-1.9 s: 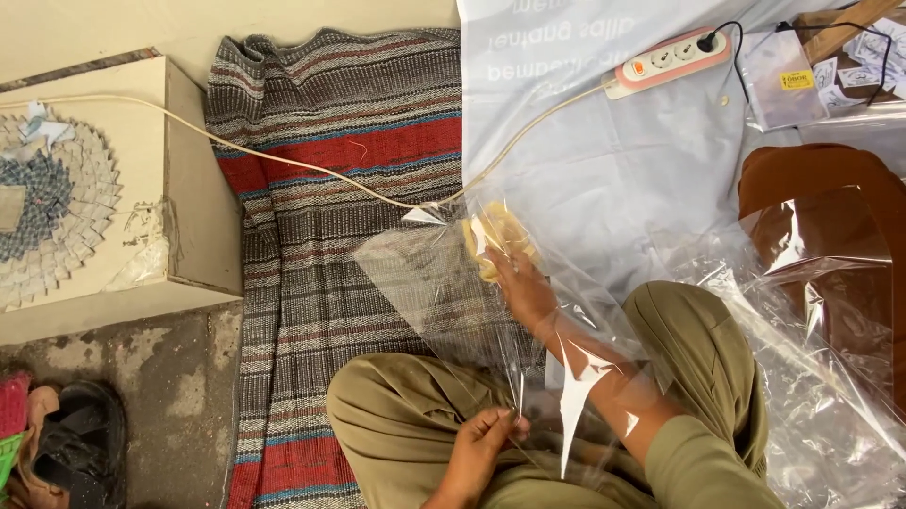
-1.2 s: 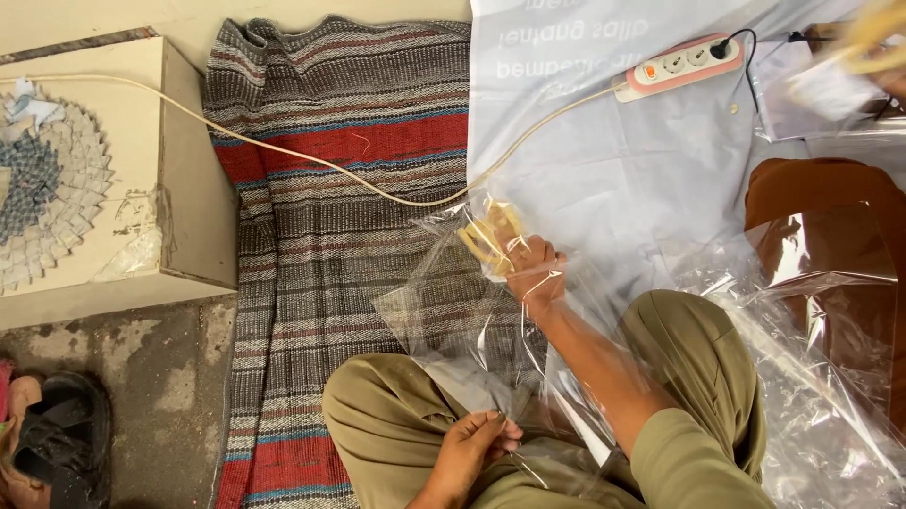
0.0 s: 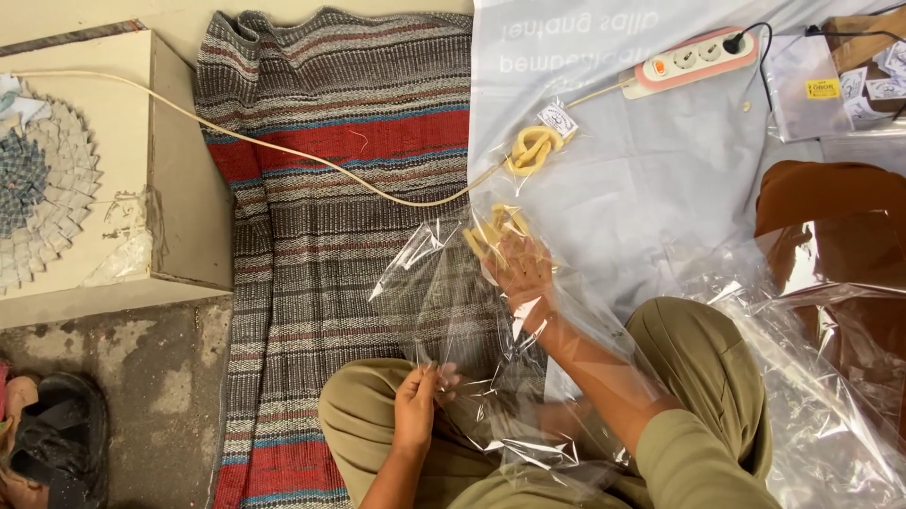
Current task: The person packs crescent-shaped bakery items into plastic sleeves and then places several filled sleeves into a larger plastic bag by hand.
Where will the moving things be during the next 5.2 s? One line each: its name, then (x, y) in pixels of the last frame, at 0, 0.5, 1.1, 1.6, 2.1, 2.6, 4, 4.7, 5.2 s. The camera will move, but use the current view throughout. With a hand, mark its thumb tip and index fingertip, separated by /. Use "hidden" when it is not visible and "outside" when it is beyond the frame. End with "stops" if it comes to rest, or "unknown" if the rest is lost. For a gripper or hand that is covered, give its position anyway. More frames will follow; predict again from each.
large clear plastic bag: (507, 346) (502, 334) (497, 328) (488, 305) (507, 343) stops
labelled sleeve of crescent pastries: (537, 144) (537, 144) (537, 144) (545, 134) (596, 198) (524, 427) (548, 507) (544, 505) (536, 497)
left hand: (433, 366)/(444, 378) (433, 366)/(440, 382) (435, 371)/(435, 393) (440, 372)/(441, 394) (430, 374)/(373, 355) (525, 451)/(505, 381) outside/(543, 438) (537, 502)/(534, 427) (534, 497)/(529, 426)
right hand: (507, 247)/(485, 258) (570, 380)/(549, 351) (603, 210)/(593, 197) (534, 188)/(515, 180) (637, 236)/(643, 218) (583, 415)/(577, 347) (572, 375)/(572, 386) (560, 358)/(540, 353) (577, 355)/(569, 360)

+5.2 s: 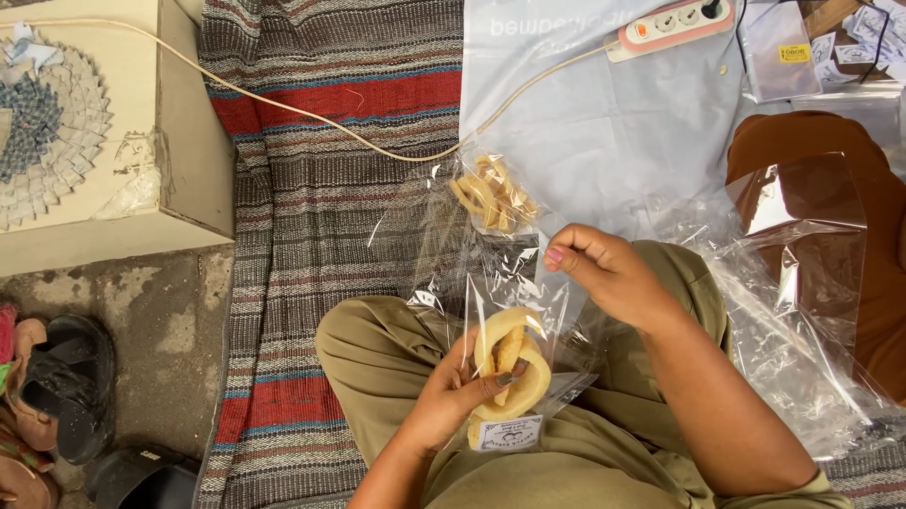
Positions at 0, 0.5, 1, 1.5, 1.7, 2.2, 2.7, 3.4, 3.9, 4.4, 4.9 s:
labelled sleeve of crescent pastries: (510, 368) (504, 359) (504, 352) (503, 346) (504, 343) (473, 268) (479, 301) (476, 306) (472, 310) (491, 322) (505, 338)
left hand: (509, 377)/(507, 326) (500, 370)/(501, 322) (501, 359)/(500, 313) (502, 355)/(495, 310) (500, 349)/(495, 304) (465, 260)/(457, 237) (422, 241)/(427, 229) (423, 249)/(425, 244) (442, 269)/(411, 244) (510, 336)/(481, 284) (528, 351)/(501, 291)
right hand: (550, 256)/(544, 264) (519, 272)/(517, 279) (527, 252)/(516, 241) (524, 261)/(489, 267) (525, 242)/(490, 256) (518, 269)/(496, 253) (511, 333)/(497, 292) (512, 349)/(505, 297) (498, 351)/(497, 301) (544, 308)/(538, 249) (521, 291)/(516, 290)

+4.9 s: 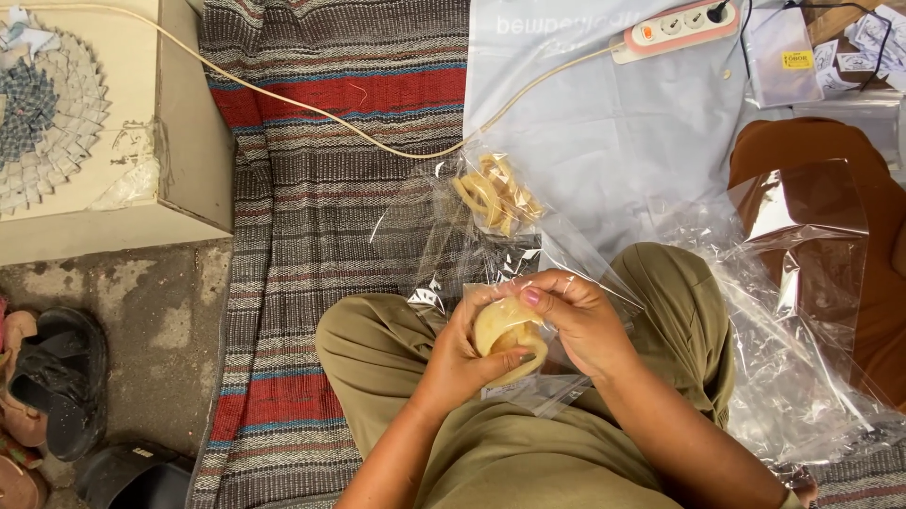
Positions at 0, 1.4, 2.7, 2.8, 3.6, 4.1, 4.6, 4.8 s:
labelled sleeve of crescent pastries: (508, 339) (508, 297) (643, 268) (640, 267) (630, 290) (620, 325) (604, 323) (593, 302)
left hand: (531, 353)/(505, 292) (517, 294)/(503, 280) (545, 333)/(542, 328) (543, 330)/(538, 330) (530, 313)/(532, 308) (521, 311)/(529, 272) (533, 323)/(531, 284) (554, 322)/(559, 303)
right hand: (525, 292)/(519, 291) (537, 400)/(530, 319) (675, 306)/(682, 286) (674, 306)/(677, 289) (666, 321)/(678, 288) (675, 350)/(675, 313) (657, 351)/(650, 315) (630, 336)/(631, 311)

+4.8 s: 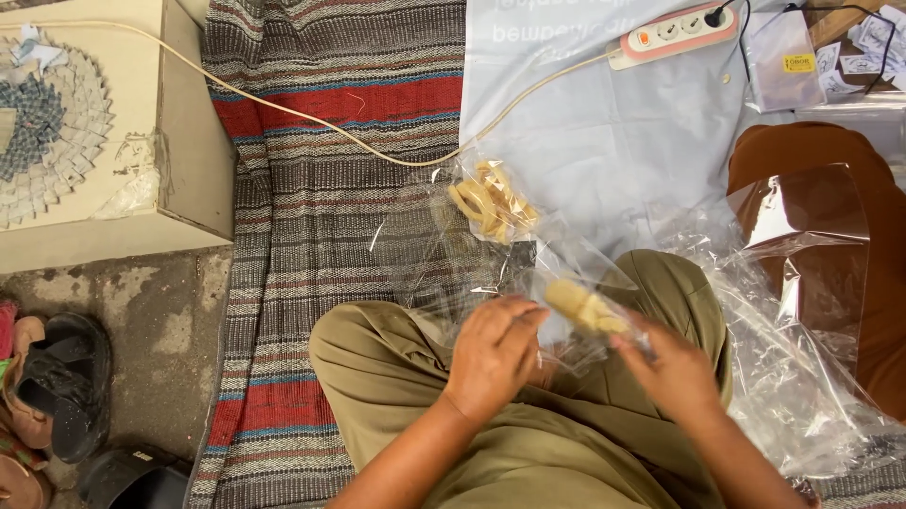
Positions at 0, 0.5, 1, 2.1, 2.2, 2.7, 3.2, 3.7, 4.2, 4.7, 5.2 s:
large clear plastic bag: (488, 269) (474, 253) (482, 248) (479, 272) (482, 271) (475, 261) (474, 262) (472, 266) (476, 260) stops
labelled sleeve of crescent pastries: (585, 308) (507, 279) (521, 264) (460, 216) (455, 210) (447, 204) (443, 197) (442, 201) (436, 184) (439, 194) (438, 195)
left hand: (539, 329)/(543, 310) (580, 359)/(586, 349) (549, 357)/(563, 342) (423, 303)/(427, 313) (426, 303)/(429, 312) (428, 309)/(432, 313) (430, 310)/(426, 319) (425, 314)/(430, 322) (492, 187)/(495, 162) (514, 214)/(519, 186) (512, 214)/(520, 189)
right hand: (622, 343)/(624, 318) (532, 285)/(542, 252) (548, 293)/(554, 294) (476, 257)/(474, 225) (477, 252)/(450, 217) (458, 245)/(440, 204) (462, 230)/(431, 202) (466, 236)/(442, 204) (512, 252)/(532, 231) (496, 226)/(503, 223) (463, 238)/(481, 226)

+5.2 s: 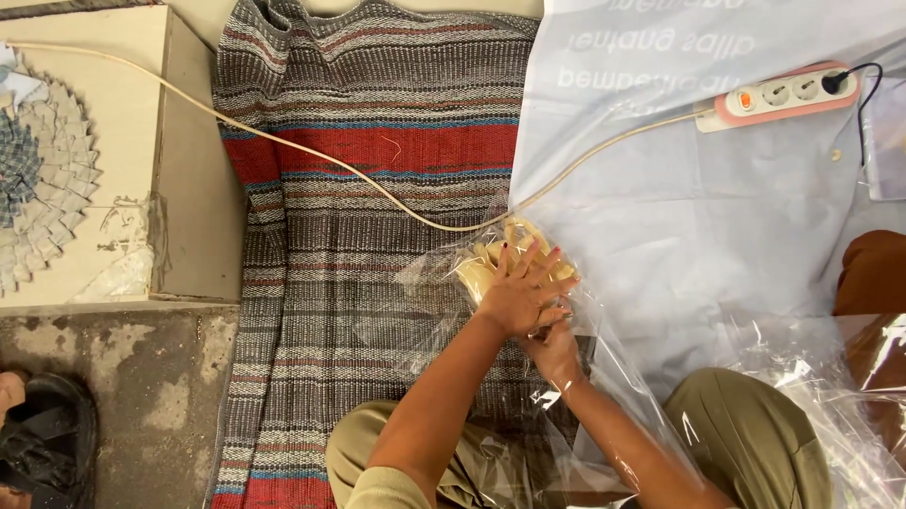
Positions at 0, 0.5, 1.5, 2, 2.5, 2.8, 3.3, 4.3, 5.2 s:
large clear plastic bag: (521, 353) (531, 358) (521, 349) (524, 351) (518, 348) (511, 354) (515, 380) (535, 408) (531, 398)
left hand: (568, 312)/(578, 279) (570, 312)/(579, 280) (574, 313)/(583, 279) (577, 316)/(586, 282) (575, 316)/(580, 284) (575, 319)/(576, 286) outside (590, 468)/(586, 447) (592, 452)/(592, 456)

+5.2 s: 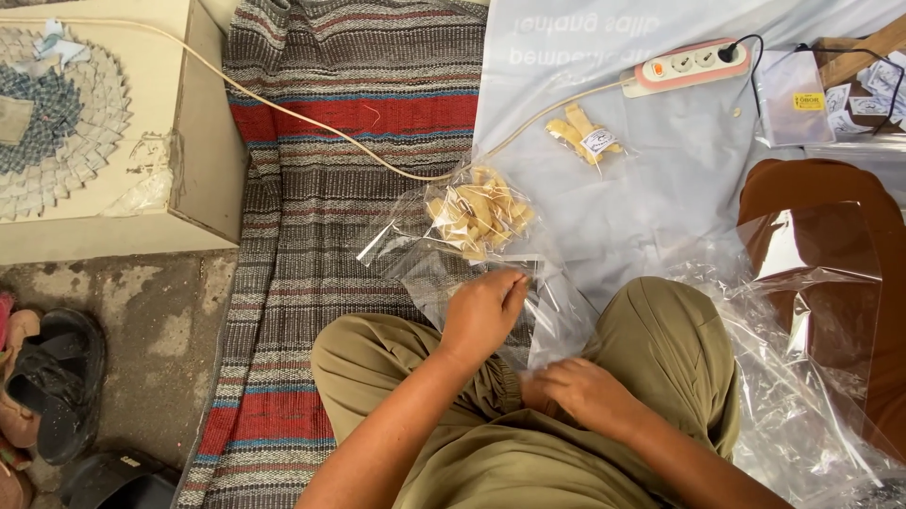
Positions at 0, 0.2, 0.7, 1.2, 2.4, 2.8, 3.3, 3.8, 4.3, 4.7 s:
left hand: (523, 283)/(526, 293) (543, 314)/(539, 325) (551, 330)/(548, 324) (414, 325)/(413, 326) (438, 334)/(442, 351) (437, 338)/(439, 353) (440, 337)/(444, 350) (442, 341)/(444, 362) (442, 337)/(441, 354) (438, 340)/(441, 347)
right hand: (549, 394)/(525, 382) (555, 411)/(555, 411) (550, 332)/(545, 318) (526, 327)/(525, 297) (500, 267)/(502, 256) (503, 245)/(504, 225) (503, 265)/(508, 257) (464, 241)/(436, 224) (521, 255)/(507, 244) (520, 220)/(534, 211)

